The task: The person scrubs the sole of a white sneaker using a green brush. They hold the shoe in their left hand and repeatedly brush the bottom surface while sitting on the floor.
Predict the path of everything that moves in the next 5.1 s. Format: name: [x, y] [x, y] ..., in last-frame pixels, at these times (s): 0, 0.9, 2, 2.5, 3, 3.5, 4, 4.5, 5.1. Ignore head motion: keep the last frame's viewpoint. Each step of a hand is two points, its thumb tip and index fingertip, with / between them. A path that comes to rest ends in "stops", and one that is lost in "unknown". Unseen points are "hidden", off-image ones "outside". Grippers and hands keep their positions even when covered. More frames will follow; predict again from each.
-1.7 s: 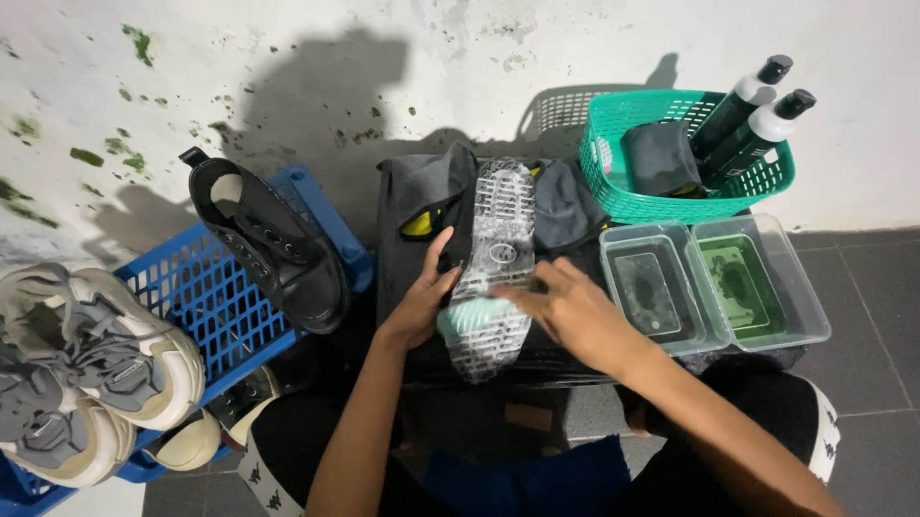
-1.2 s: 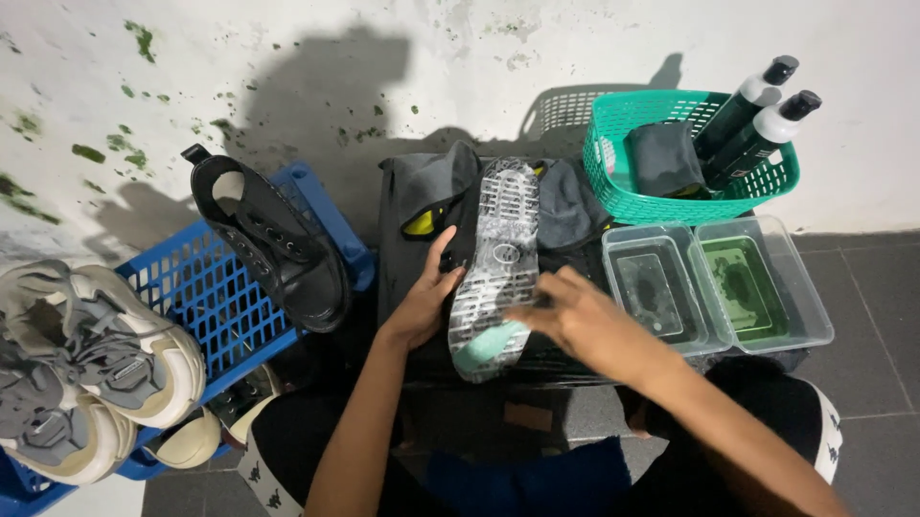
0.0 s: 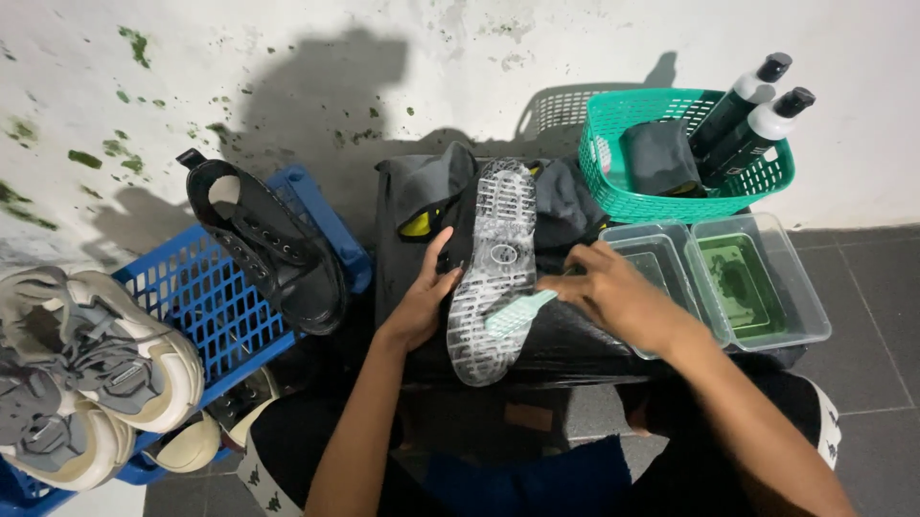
mint green scrub brush: [525, 309] [510, 310] [509, 319] [507, 286] [507, 295] [531, 246] [530, 242] [531, 215] [529, 189]
left hand: [467, 274]/[457, 226] [467, 273]/[455, 225] [470, 276]/[460, 225] [467, 272]/[457, 223] [467, 273]/[457, 226] [487, 299]/[453, 228] [477, 287]/[448, 246] [469, 291]/[455, 248] [489, 295]/[457, 239]
right hand: [566, 298]/[539, 286] [549, 299]/[528, 288] [544, 310]/[543, 308] [541, 293]/[527, 281] [541, 293]/[528, 280] [560, 261]/[558, 257] [563, 257]/[566, 256] [564, 234]/[550, 211] [556, 224]/[547, 196]

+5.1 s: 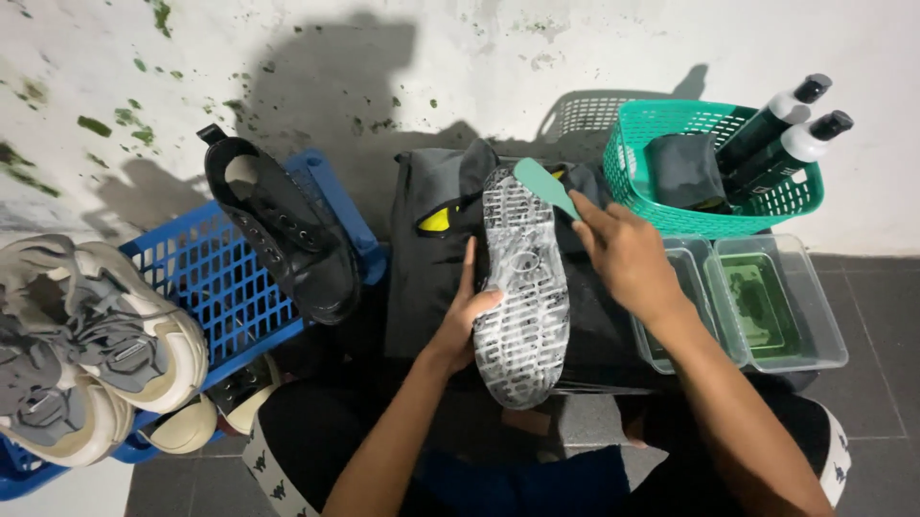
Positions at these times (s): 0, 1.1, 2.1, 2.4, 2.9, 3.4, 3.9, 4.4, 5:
mint green scrub brush: [551, 191] [556, 202] [530, 176] [545, 179] [532, 207] [522, 228] [538, 239] [566, 245] [551, 273]
left hand: [508, 295]/[475, 236] [510, 297]/[488, 236] [519, 298]/[492, 235] [519, 298]/[495, 236] [515, 298]/[492, 236] stops
right hand: [576, 228]/[568, 199] [585, 237]/[576, 211] [552, 210]/[546, 187] [572, 213]/[567, 192] [557, 238]/[554, 224] [549, 255]/[541, 239] [577, 260]/[553, 234] [613, 265]/[587, 232] [597, 277]/[566, 257]

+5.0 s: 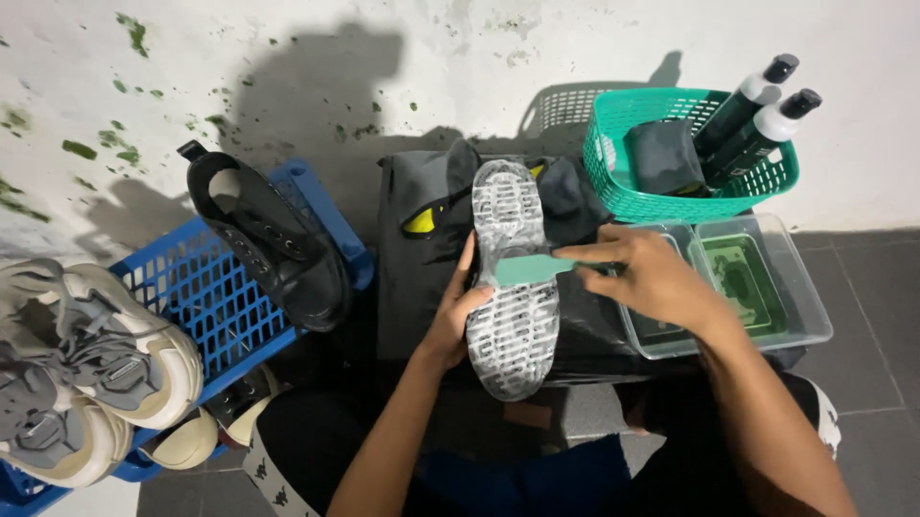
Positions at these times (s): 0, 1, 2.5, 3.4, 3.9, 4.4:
mint green scrub brush: [540, 267] [538, 309] [551, 322] [534, 341] [507, 336] [529, 331]
right hand: [586, 269]/[555, 251] [553, 277]/[585, 298] [569, 277]/[596, 296] [541, 292]/[584, 311] [521, 294]/[553, 316] [546, 289]/[583, 309]

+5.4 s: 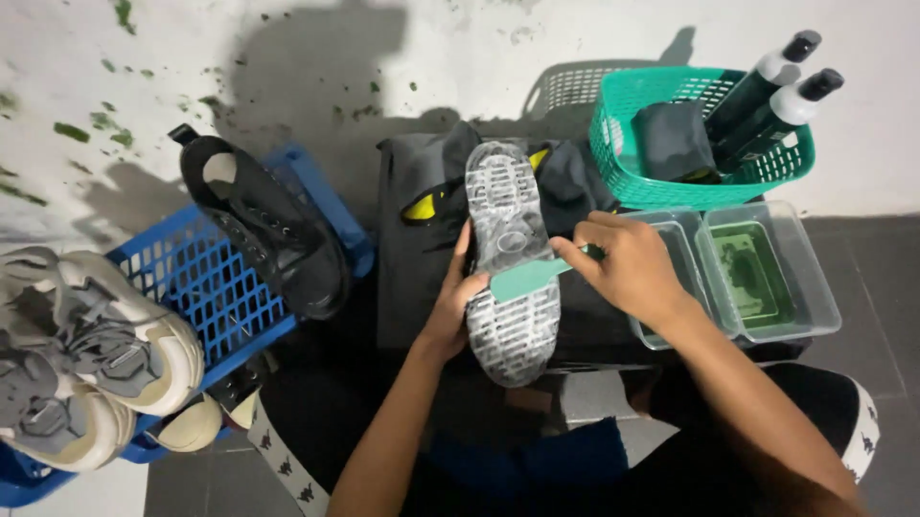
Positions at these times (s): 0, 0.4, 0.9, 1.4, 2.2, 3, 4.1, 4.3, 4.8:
mint green scrub brush: [533, 276] [539, 294] [537, 301] [544, 242] [507, 317] [533, 304] [521, 363] [506, 330] [502, 343]
left hand: [486, 272]/[465, 224] [492, 268]/[469, 215] [503, 280]/[478, 219] [502, 273]/[477, 216] [483, 257]/[474, 217] [495, 262]/[480, 216] [503, 277]/[477, 220] [502, 276]/[479, 222] [484, 251]/[476, 213]
right hand: [559, 236]/[596, 263] [562, 242]/[597, 277] [559, 254]/[595, 283] [574, 220]/[600, 237] [529, 297]/[565, 313] [557, 286]/[591, 297] [532, 344]/[555, 327] [528, 316]/[552, 306] [520, 325]/[549, 317]

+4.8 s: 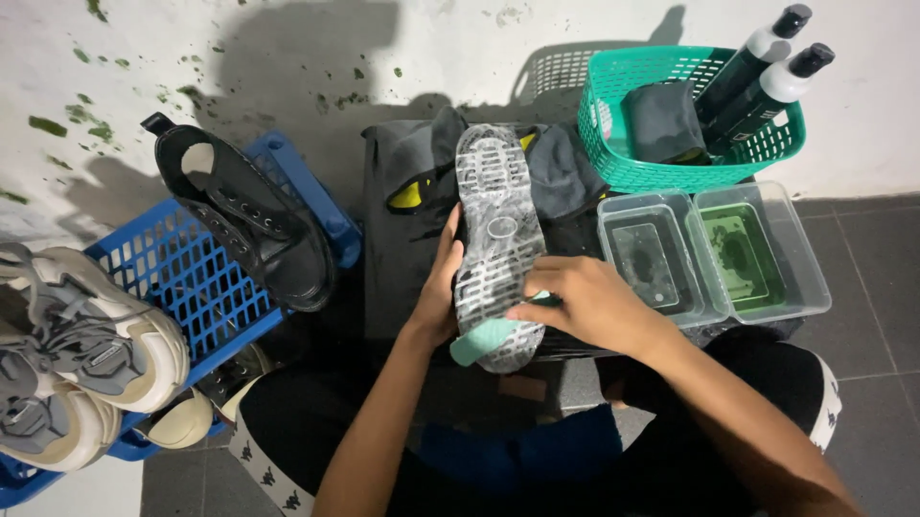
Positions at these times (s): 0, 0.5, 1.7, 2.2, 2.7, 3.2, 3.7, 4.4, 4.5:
mint green scrub brush: [493, 333] [535, 275] [563, 286] [561, 301] [548, 323] [506, 259] [505, 256] [507, 287] [524, 240]
right hand: [512, 314]/[541, 306] [565, 257]/[590, 259] [586, 265]/[609, 258] [580, 277]/[598, 260] [566, 302]/[586, 283] [533, 243]/[567, 251] [537, 242]/[571, 273] [535, 276]/[577, 290] [554, 239]/[586, 256]

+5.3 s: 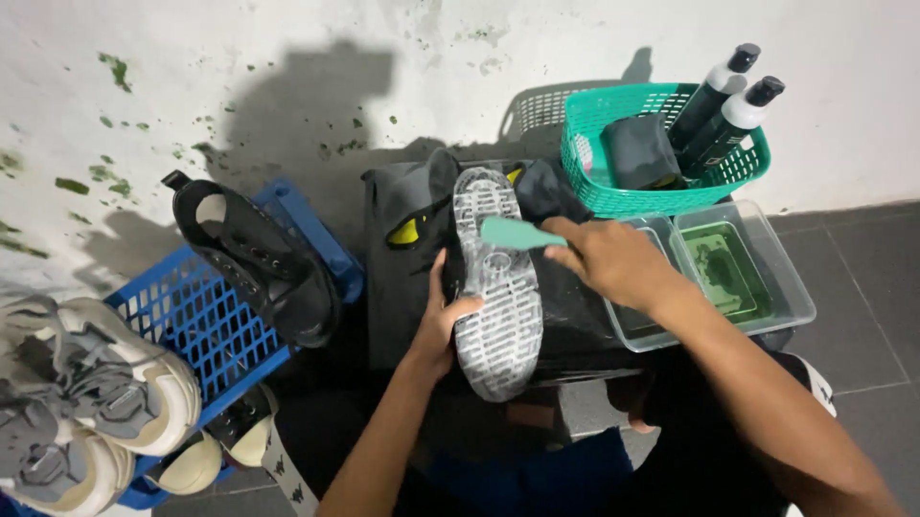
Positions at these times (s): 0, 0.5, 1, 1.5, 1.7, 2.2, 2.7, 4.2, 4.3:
black shoe with soapy sole: [496, 281] [501, 290] [499, 290] [494, 294] [487, 302] [495, 295] [503, 303] [513, 293] [513, 292]
mint green scrub brush: [525, 236] [515, 196] [523, 183] [498, 223] [521, 203] [508, 247] [530, 192] [500, 233] [508, 210]
left hand: [499, 298]/[452, 240] [494, 308]/[451, 250] [489, 308]/[452, 251] [478, 309]/[455, 252] [469, 316]/[449, 259] [482, 309]/[458, 258] [486, 299]/[463, 275] [499, 295]/[473, 266] [500, 294]/[474, 265]
right hand: [549, 249]/[551, 236] [543, 208]/[546, 210] [551, 204]/[541, 177] [538, 234]/[536, 228] [560, 226]/[554, 216] [548, 254]/[543, 249] [567, 212]/[558, 200] [552, 242]/[542, 240] [557, 229]/[550, 226]

